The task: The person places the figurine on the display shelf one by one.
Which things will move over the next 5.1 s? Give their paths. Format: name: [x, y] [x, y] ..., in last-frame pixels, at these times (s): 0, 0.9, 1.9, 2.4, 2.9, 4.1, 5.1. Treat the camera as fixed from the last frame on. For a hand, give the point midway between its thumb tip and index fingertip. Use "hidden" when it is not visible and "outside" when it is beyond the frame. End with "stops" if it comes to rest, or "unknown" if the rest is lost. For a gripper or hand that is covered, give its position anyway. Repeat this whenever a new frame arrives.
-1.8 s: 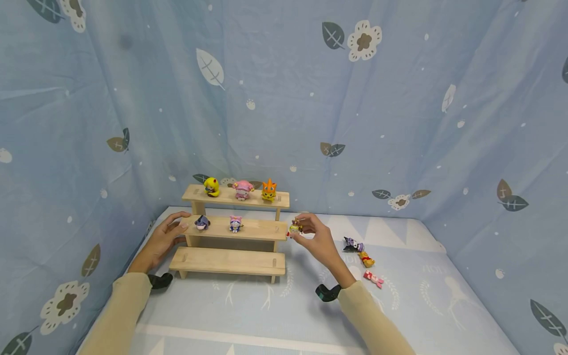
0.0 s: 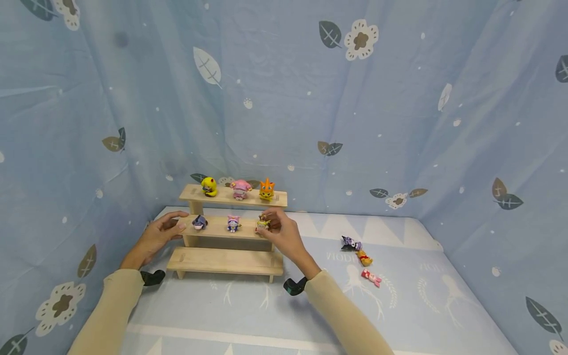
purple and black Kuromi figurine: [351, 245] [351, 245] [351, 245] [351, 245] [349, 242] [345, 238] [329, 232]
right hand: [256, 222] [261, 222] [327, 223] [347, 235] [348, 241] [341, 238] [325, 234]

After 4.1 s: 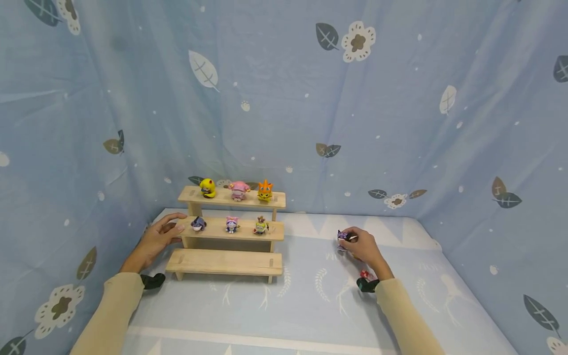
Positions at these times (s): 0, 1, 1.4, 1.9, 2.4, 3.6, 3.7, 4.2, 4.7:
purple and black Kuromi figurine: [343, 239] [327, 233] [313, 234] [298, 236] [283, 238] [229, 252] [225, 253] [207, 254] [192, 253]
right hand: [339, 238] [323, 234] [309, 236] [293, 237] [278, 240] [224, 255] [220, 256] [203, 257] [187, 255]

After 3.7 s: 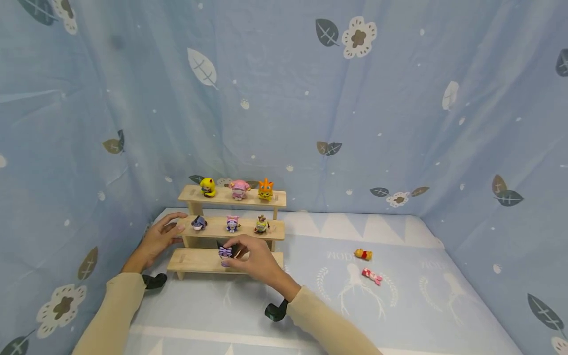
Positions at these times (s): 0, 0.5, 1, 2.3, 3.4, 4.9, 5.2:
purple and black Kuromi figurine: [225, 252] [208, 254] [193, 253] stops
right hand: [220, 255] [203, 256] [188, 254] [182, 254] [186, 253] [264, 246] [305, 245]

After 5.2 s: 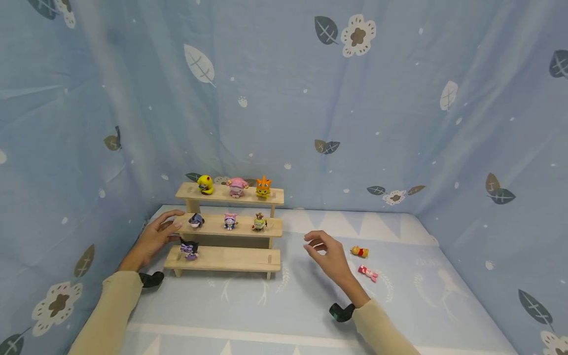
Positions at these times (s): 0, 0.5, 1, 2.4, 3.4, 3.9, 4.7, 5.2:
Winnie the Pooh figurine: [359, 251] [359, 253] [359, 255] [368, 253] [344, 246] [323, 244] [295, 244] [275, 248]
right hand: [302, 243] [349, 244] [358, 249] [361, 256] [340, 245] [318, 243] [289, 243] [269, 247]

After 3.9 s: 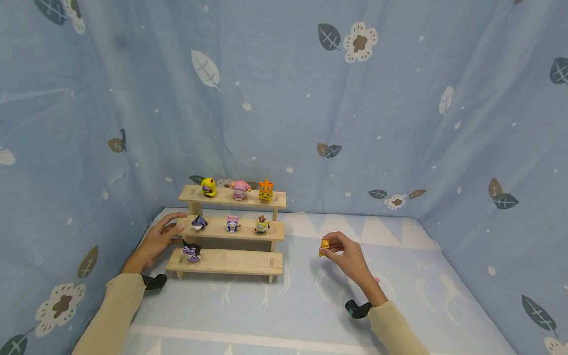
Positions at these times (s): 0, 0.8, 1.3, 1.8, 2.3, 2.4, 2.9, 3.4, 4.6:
Winnie the Pooh figurine: [325, 247] [297, 247] [277, 250] [262, 253] [245, 255] [242, 255] [232, 256] stops
right hand: [320, 246] [291, 246] [271, 249] [255, 252] [239, 255] [236, 255] [226, 257] [223, 257] [285, 251]

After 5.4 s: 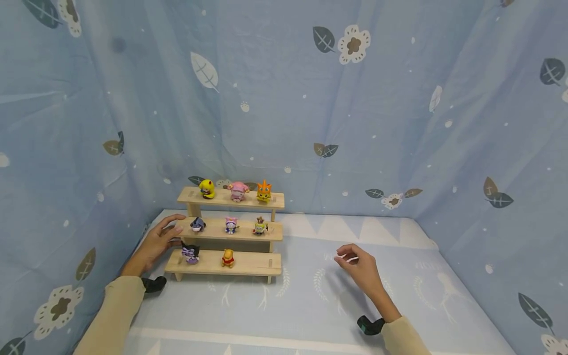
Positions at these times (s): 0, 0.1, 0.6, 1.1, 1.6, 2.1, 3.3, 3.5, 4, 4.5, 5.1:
pink and white figurine: hidden hidden hidden [364, 275] [365, 276] [364, 277] [358, 262] [357, 263] [355, 262] [353, 260] [342, 258]
right hand: [334, 256] [339, 257] [357, 268] [360, 277] [360, 275] [363, 280] [359, 260] [357, 260] [354, 255] [349, 255] [337, 256]

